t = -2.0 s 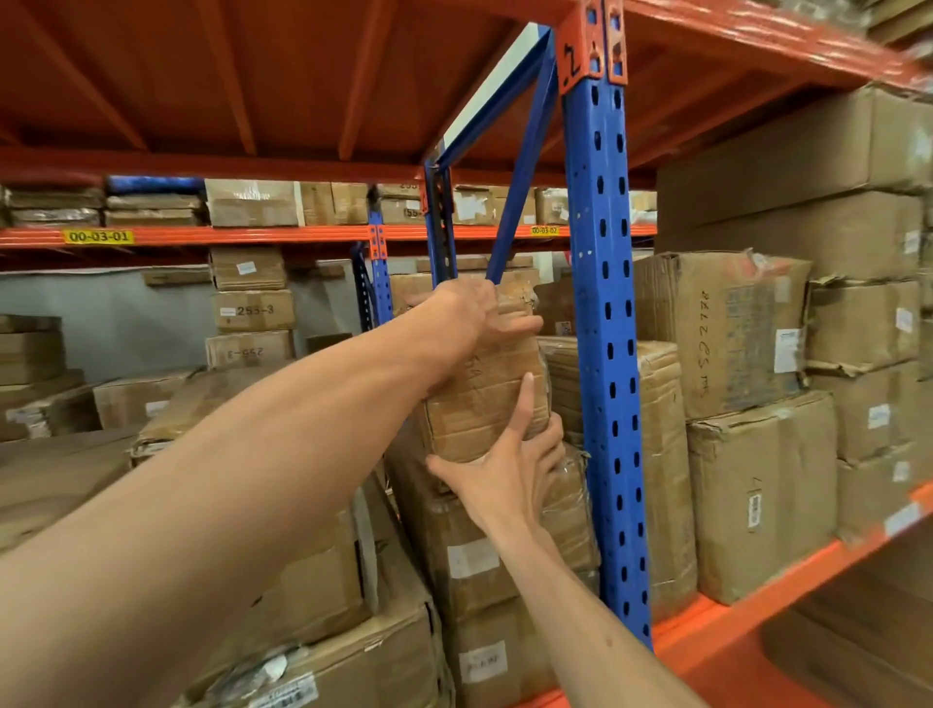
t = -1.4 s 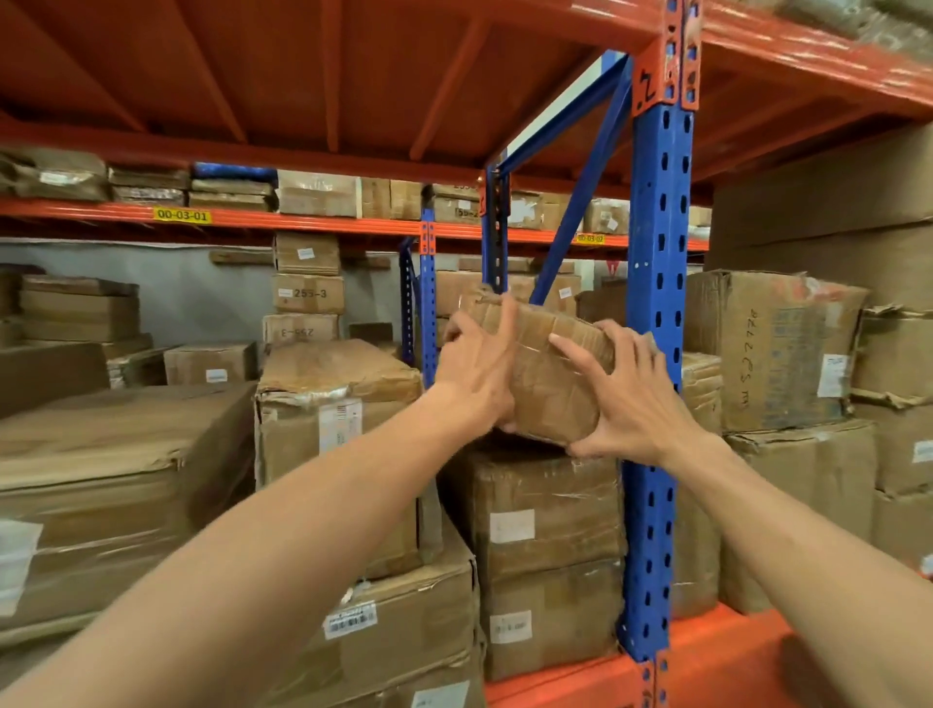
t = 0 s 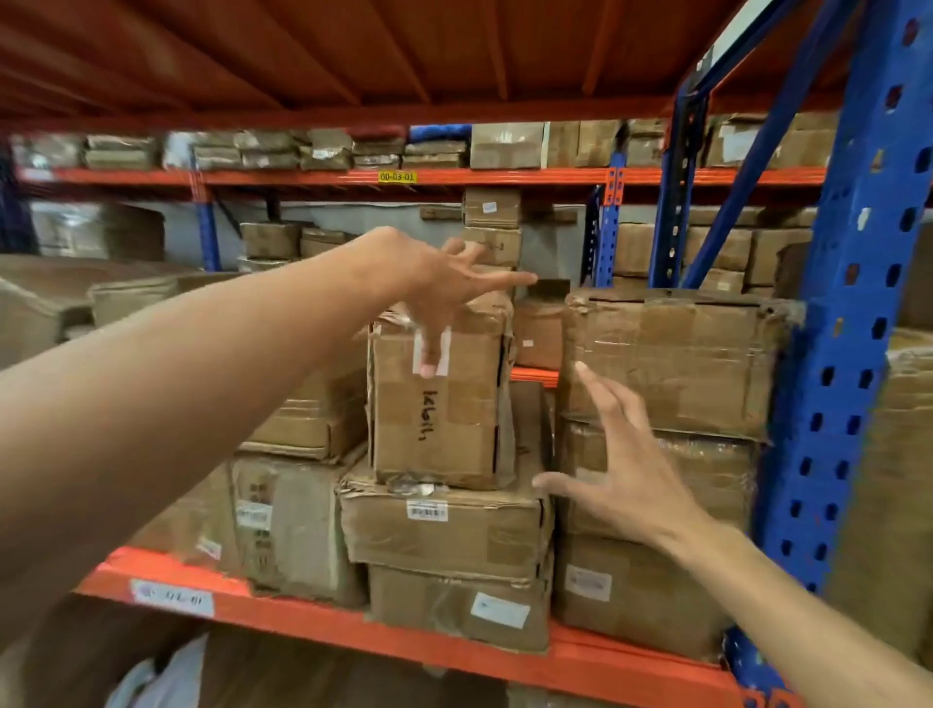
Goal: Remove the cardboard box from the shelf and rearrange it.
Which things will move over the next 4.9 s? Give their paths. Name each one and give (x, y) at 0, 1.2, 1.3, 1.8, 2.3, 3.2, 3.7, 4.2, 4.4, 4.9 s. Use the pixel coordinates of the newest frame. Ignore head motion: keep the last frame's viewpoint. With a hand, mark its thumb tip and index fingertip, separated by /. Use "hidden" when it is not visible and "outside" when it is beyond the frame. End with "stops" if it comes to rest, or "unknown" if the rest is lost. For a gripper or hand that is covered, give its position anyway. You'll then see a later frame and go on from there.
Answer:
cardboard box marked 'lebih': (440, 394) (464, 414) (470, 399) (430, 441) (435, 433) (474, 409) stops
cardboard box with a slanted white label: (309, 401) (309, 401) (309, 401) (309, 401) (309, 401) (309, 401) (309, 401) (294, 389) (300, 390) (304, 376)
left hand: (433, 375)/(537, 262) (433, 393)/(496, 289) (423, 384)/(468, 279) (404, 495)/(362, 362) (414, 492)/(386, 375) (433, 456)/(429, 362) (265, 436)/(274, 328) (206, 452)/(217, 330) (212, 452)/(216, 334) (200, 417)/(249, 312)
right hand: (534, 484)/(582, 364) (557, 430)/(555, 406) (556, 389)/(552, 374) (473, 457)/(456, 377) (475, 470)/(455, 393) (500, 443)/(488, 369) (377, 433)/(390, 353) (250, 443)/(297, 339) (254, 446)/(299, 341) (250, 428)/(327, 351)

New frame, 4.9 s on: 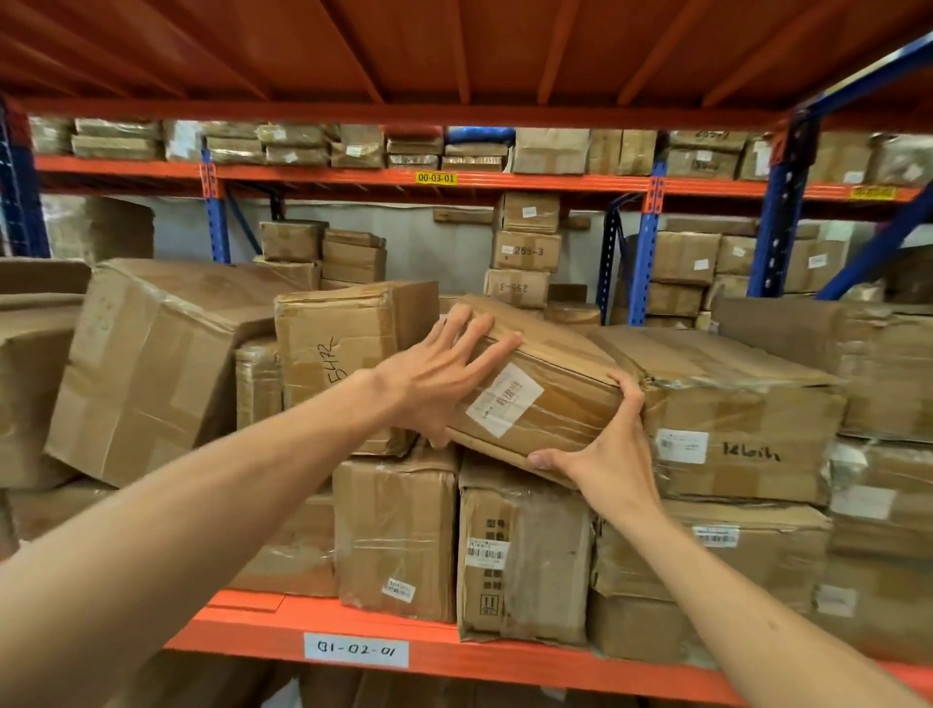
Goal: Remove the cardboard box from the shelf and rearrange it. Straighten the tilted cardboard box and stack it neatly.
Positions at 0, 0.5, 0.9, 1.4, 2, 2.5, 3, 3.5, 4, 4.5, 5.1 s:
cardboard box with a slanted white label: (528, 397) (570, 390) (565, 389) (587, 394) (584, 390) (583, 391) (582, 388) (578, 381) stops
cardboard box marked '5472': (347, 350) (347, 350) (347, 350) (347, 350) (347, 350) (347, 350) (347, 350) (347, 350) (337, 374) (352, 373) (412, 359)
left hand: (442, 448)/(511, 330) (486, 365)/(641, 312) (523, 385)/(548, 276) (545, 400)/(593, 294) (544, 398)/(590, 295) (539, 401)/(589, 296) (508, 420)/(576, 326) (409, 457)/(329, 357) (354, 459)/(264, 375) (372, 443)/(285, 377) (403, 420)/(353, 341)
right hand: (521, 459)/(604, 372) (538, 447)/(643, 434) (566, 446)/(640, 353) (576, 459)/(622, 367) (585, 460)/(626, 368) (587, 459)/(625, 369) (617, 468)/(628, 376) (515, 434)/(511, 333) (355, 385)/(321, 280) (346, 371)/(341, 285) (429, 367)/(410, 245)

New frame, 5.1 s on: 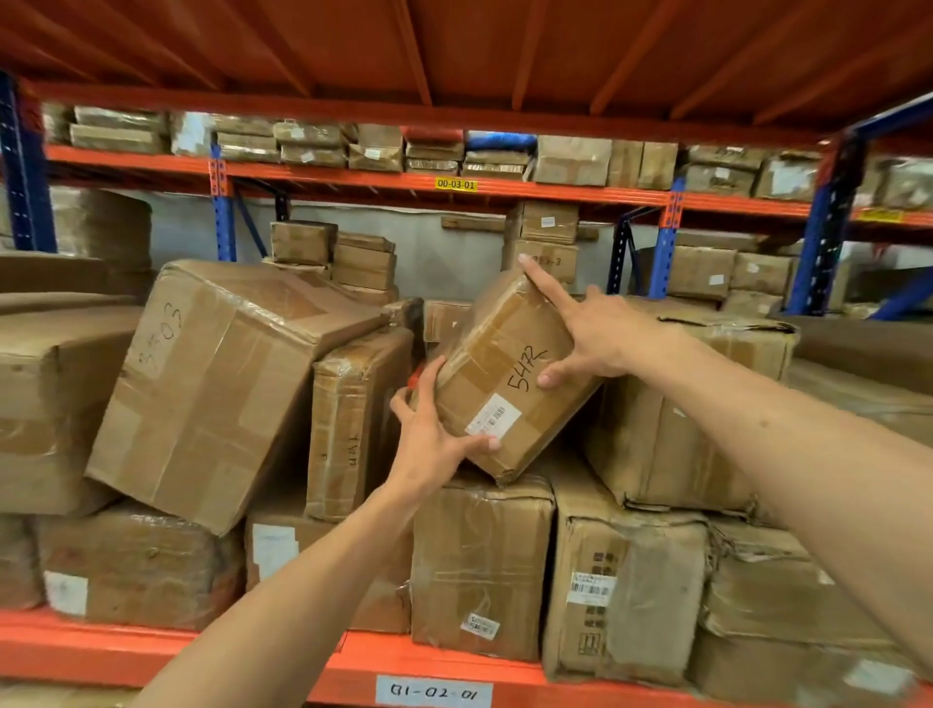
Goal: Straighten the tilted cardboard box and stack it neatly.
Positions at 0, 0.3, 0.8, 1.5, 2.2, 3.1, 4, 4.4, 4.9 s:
cardboard box marked '5472': (513, 377) (513, 380) (511, 390) (518, 419) (511, 414) stops
left hand: (510, 444)/(446, 356) (504, 446)/(440, 363) (474, 443)/(442, 362) (464, 440)/(479, 357) (477, 448)/(478, 352) (472, 446)/(464, 356) (355, 502)/(329, 387) (341, 520)/(293, 433) (357, 498)/(320, 439)
right hand: (534, 386)/(526, 255) (546, 385)/(511, 270) (549, 391)/(550, 296) (560, 433)/(571, 358) (539, 454)/(566, 356) (544, 455)/(569, 360) (494, 443)/(501, 387) (359, 426)/(338, 369) (331, 409)/(352, 340)

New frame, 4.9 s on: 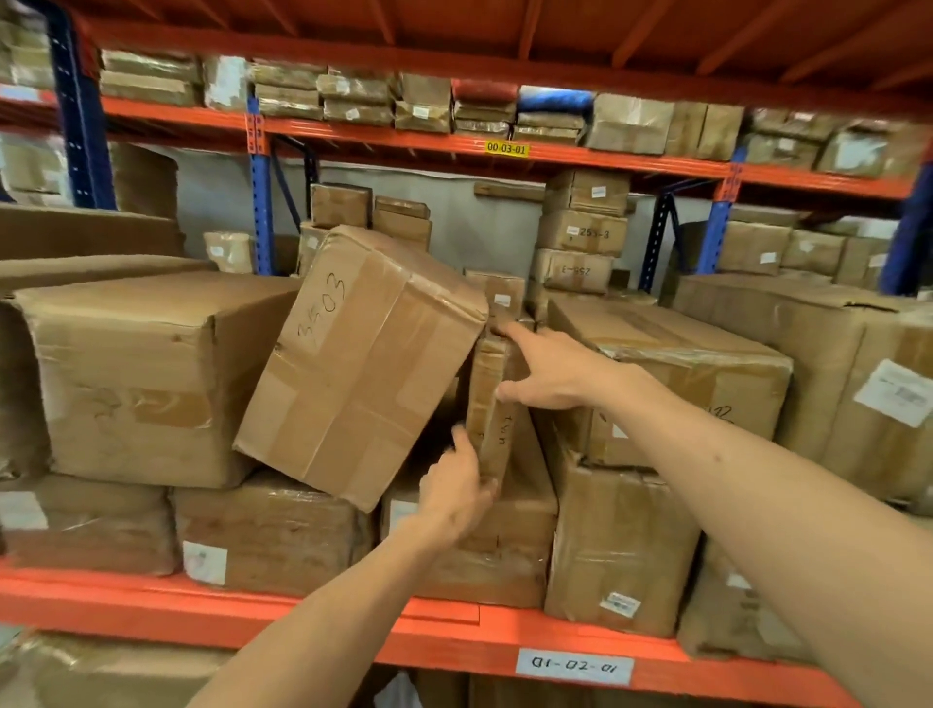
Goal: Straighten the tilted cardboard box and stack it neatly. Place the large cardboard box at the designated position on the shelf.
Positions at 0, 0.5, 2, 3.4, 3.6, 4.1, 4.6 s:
thin flat cardboard box: (494, 409) (497, 411) outside outside outside outside hidden
left hand: (499, 477)/(453, 417) (502, 472)/(462, 411) outside/(926, 191) outside outside outside (664, 425)/(671, 330)
right hand: (492, 389)/(498, 317) (514, 429)/(506, 356) outside outside outside outside (816, 327)/(833, 257)

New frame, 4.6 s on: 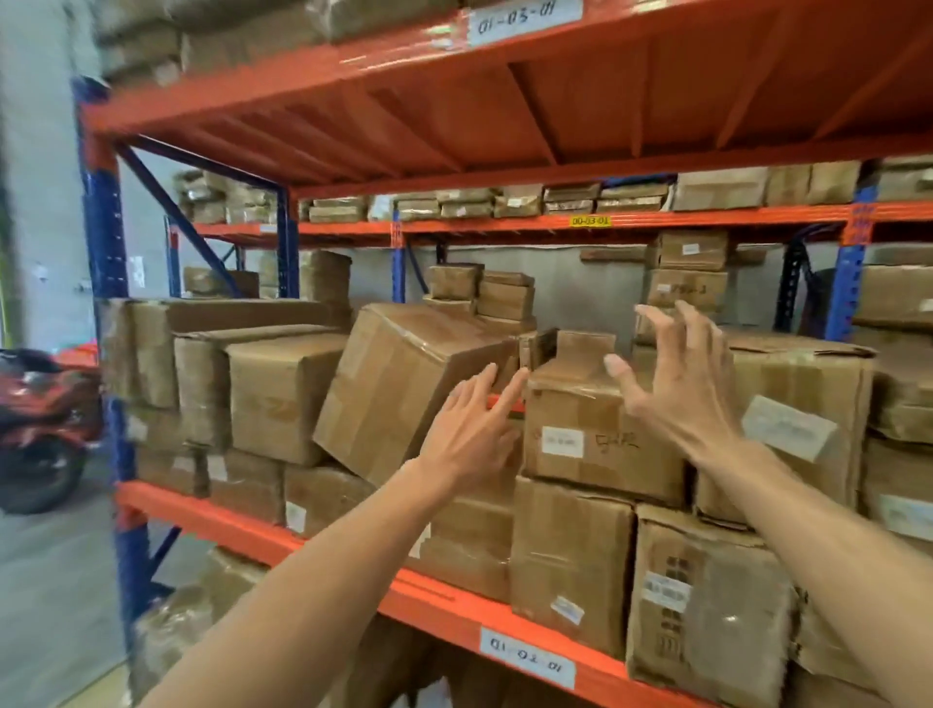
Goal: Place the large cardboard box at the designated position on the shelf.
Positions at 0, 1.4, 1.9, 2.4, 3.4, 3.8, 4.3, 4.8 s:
large cardboard box marked '3503': (397, 387) (398, 392) (425, 412) (433, 402) (437, 426) (434, 422) (422, 421) (422, 421)
left hand: (516, 427)/(520, 362) (385, 424)/(354, 354) (399, 433)/(390, 356) (398, 412)/(398, 365) (403, 432)/(406, 383) (391, 433)/(403, 379) (308, 415)/(303, 363) (271, 445)/(231, 382)
right hand: (612, 360)/(642, 311) (388, 364)/(399, 315) (454, 399)/(479, 352) (457, 392)/(497, 351) (471, 426)/(511, 390) (477, 421)/(514, 391) (389, 394)/(411, 348) (268, 399)/(271, 341)

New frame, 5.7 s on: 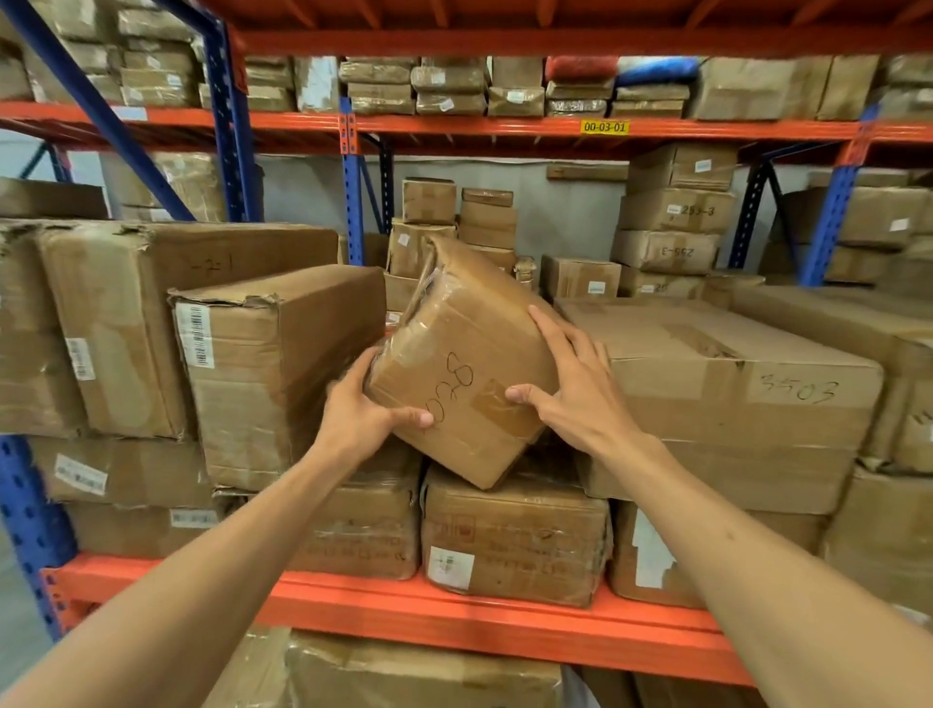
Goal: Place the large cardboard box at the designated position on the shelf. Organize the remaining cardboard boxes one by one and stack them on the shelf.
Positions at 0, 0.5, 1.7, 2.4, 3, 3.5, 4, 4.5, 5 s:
cardboard box marked '1028': (466, 372) (483, 381) (508, 400) (504, 388) stops
narrow cardboard box with a corner barcode label: (255, 377) (255, 377) (255, 377) (255, 377) (253, 382) (311, 383) (297, 397) (315, 427) (326, 420)
left hand: (436, 425)/(399, 351) (435, 405)/(430, 301) (450, 420)/(462, 313) (302, 429)/(187, 338) (297, 482)/(190, 395) (283, 454)/(266, 393) (241, 452)/(239, 389) (245, 452)/(272, 387) (240, 430)/(267, 397)
right hand: (506, 384)/(538, 300) (517, 432)/(583, 381) (536, 421)/(544, 308) (346, 376)/(364, 266) (230, 378)/(201, 273) (312, 380)/(311, 275) (302, 411)/(330, 316) (326, 461)/(392, 415) (346, 444)/(376, 404)

